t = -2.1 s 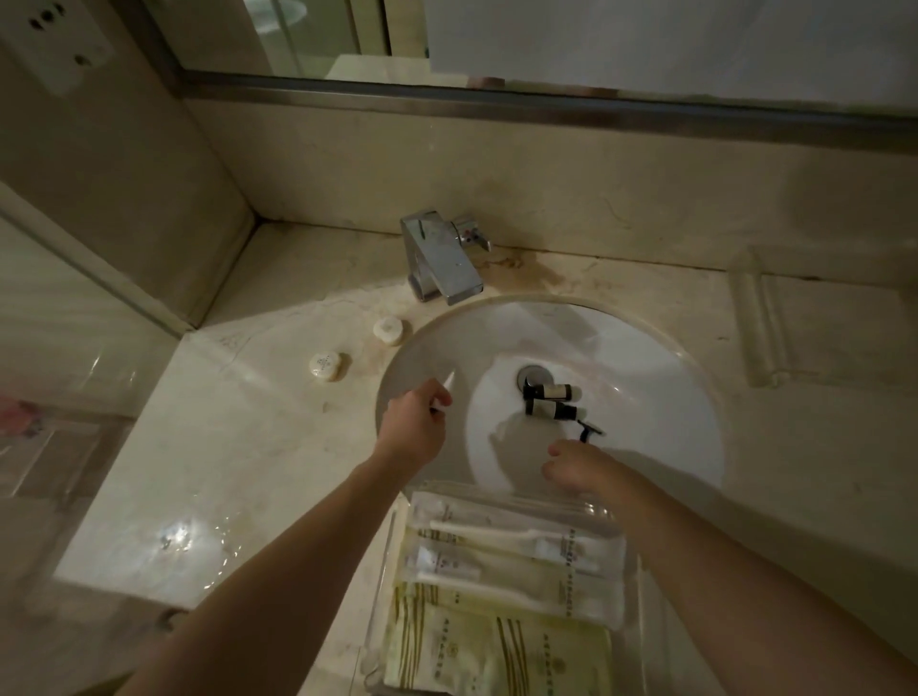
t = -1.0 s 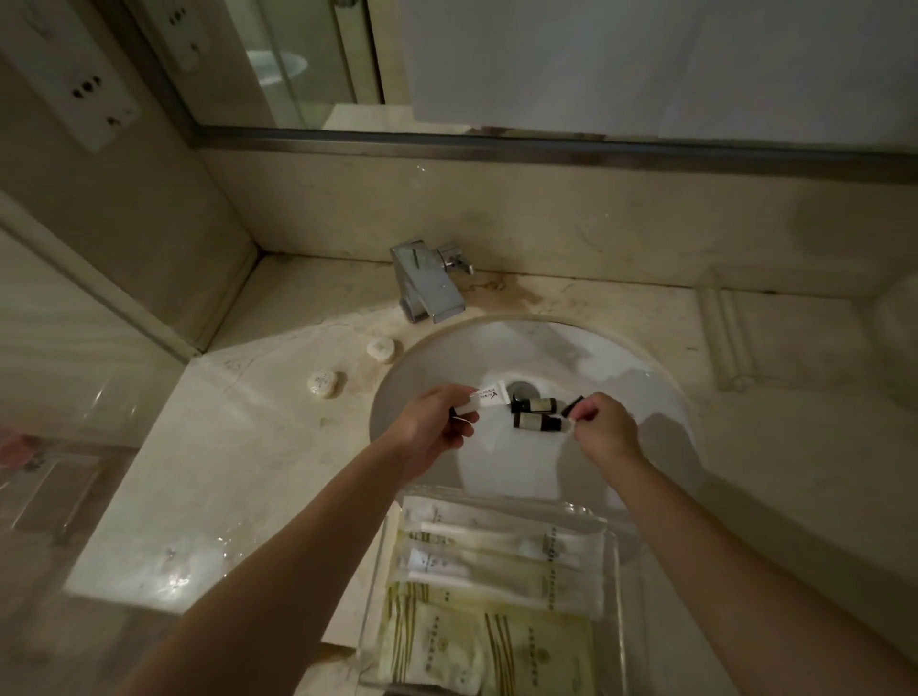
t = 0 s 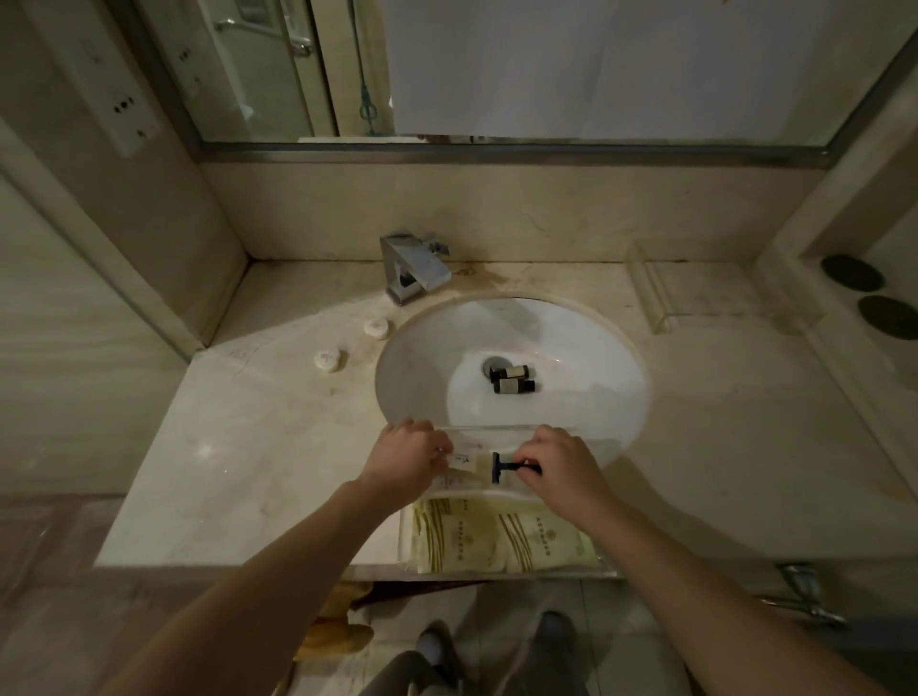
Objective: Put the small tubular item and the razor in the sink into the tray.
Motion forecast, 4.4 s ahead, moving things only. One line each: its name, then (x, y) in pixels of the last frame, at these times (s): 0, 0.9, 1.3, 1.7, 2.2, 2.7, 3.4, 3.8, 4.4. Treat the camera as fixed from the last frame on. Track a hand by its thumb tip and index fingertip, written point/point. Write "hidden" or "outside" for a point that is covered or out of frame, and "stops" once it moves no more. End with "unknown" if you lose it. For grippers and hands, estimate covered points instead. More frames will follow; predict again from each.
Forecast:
small white tube with black cap: (460, 462) (460, 467) hidden hidden hidden (450, 467) (531, 469) stops
black razor: (512, 466) (517, 424) (447, 459) (430, 465) (442, 461) (435, 453) (451, 466) stops
left hand: (450, 451)/(452, 439) (451, 461)/(448, 447) (405, 453)/(420, 424) (407, 460)/(415, 437) (433, 458)/(432, 447) (420, 449)/(421, 444) (436, 463)/(431, 453) (447, 463)/(431, 453) (480, 384)/(473, 377)
right hand: (516, 468)/(511, 460) (517, 440)/(522, 439) (457, 456)/(452, 452) (444, 475)/(434, 461) (458, 468)/(457, 457) (452, 465)/(459, 446) (529, 472)/(528, 460) (519, 466)/(525, 459) (525, 406)/(525, 409)

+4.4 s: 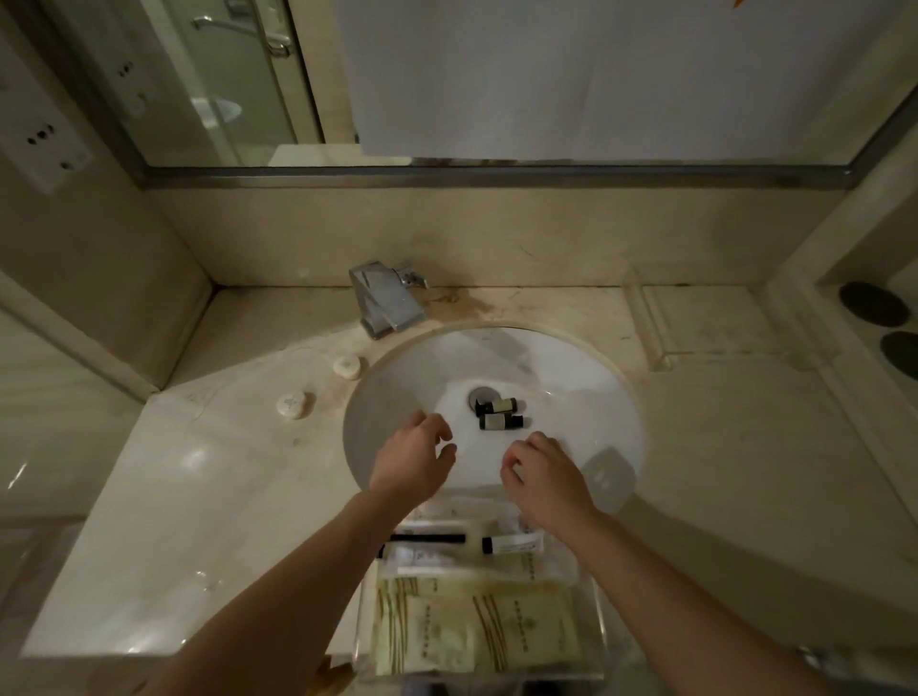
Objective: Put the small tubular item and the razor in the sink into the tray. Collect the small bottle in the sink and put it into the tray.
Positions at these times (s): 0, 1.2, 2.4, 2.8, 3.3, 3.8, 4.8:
small dark bottle with cream label: (496, 406) (501, 401) (462, 365) (431, 432) (418, 516) (422, 588) (421, 590)
small dark bottle with cream label: (501, 422) (509, 440) (555, 368) (549, 410) (523, 510) (487, 581) (492, 588)
left hand: (455, 440)/(448, 430) (495, 412)/(490, 397) (460, 385)/(472, 341) (425, 453)/(421, 424) (404, 540)/(401, 520) (405, 580)/(409, 580) (330, 447)/(317, 436)
right hand: (506, 464)/(506, 465) (506, 435)/(509, 421) (553, 382)/(555, 361) (551, 422)/(553, 397) (512, 532)/(518, 504) (484, 593)/(484, 570) (397, 461)/(399, 453)

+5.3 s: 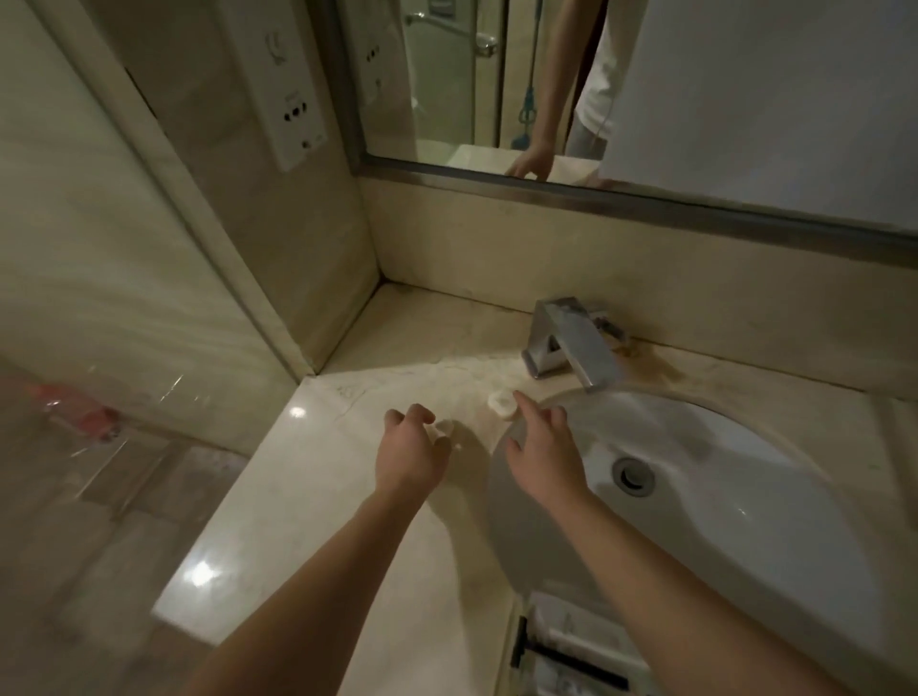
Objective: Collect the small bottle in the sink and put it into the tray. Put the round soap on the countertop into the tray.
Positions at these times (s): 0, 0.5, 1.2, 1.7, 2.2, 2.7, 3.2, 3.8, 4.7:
round white wrapped soap: (442, 429) (446, 434) (477, 452) (610, 561) (648, 682) outside outside outside outside
round white wrapped soap: (502, 403) (499, 415) (534, 443) (689, 574) (718, 695) outside outside outside outside
left hand: (446, 434)/(431, 414) (448, 447)/(435, 418) (499, 478)/(479, 439) (636, 632)/(636, 562) outside outside outside outside outside/(494, 687)
right hand: (509, 437)/(516, 390) (491, 433)/(500, 411) (515, 458)/(518, 425) (673, 608)/(671, 574) outside/(732, 655) outside outside outside outside

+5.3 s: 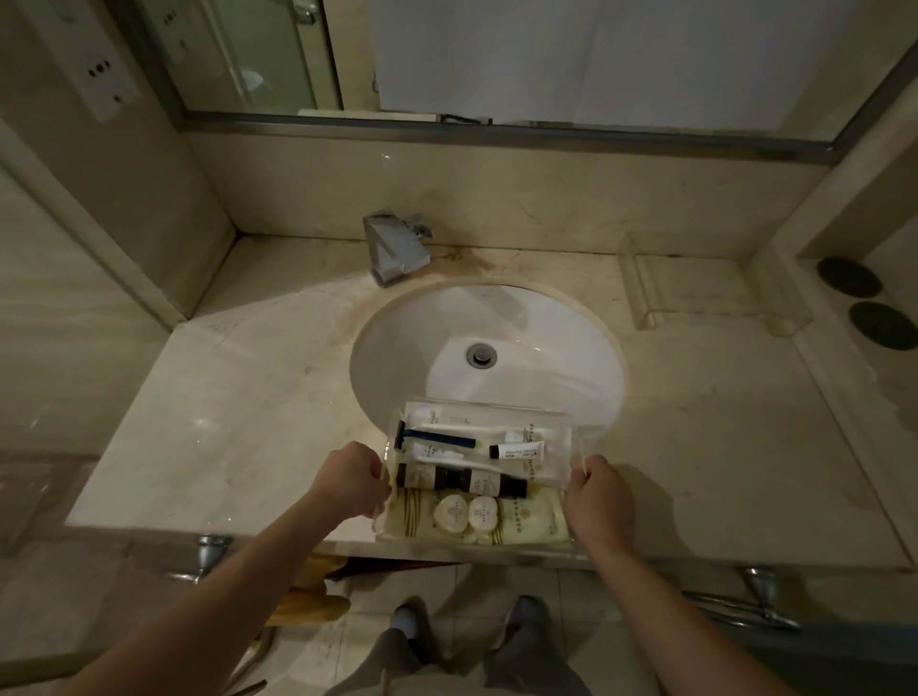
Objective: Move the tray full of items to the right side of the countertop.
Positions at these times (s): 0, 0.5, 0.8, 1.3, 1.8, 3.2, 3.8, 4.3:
clear tray with toiletry packets: (482, 476) (614, 430) (675, 402) (730, 397) (681, 368) (679, 325) (690, 287) (711, 280)
clear acrylic tray holder: (707, 287) (707, 287) (707, 287) (707, 287) (688, 294) (677, 299) (676, 296) (695, 288)
left hand: (382, 489)/(385, 490) (517, 419)/(523, 424) (585, 387)/(587, 387) (645, 367)/(643, 374) (602, 333)/(599, 347) (640, 314)/(603, 333) (635, 297)/(633, 295) (666, 308)/(652, 300)
right hand: (583, 469)/(581, 485) (719, 447)/(714, 462) (782, 430)/(783, 444) (831, 425)/(825, 436) (771, 392)/(769, 402) (718, 350)/(762, 378) (740, 324)/(739, 345) (750, 307)/(752, 315)

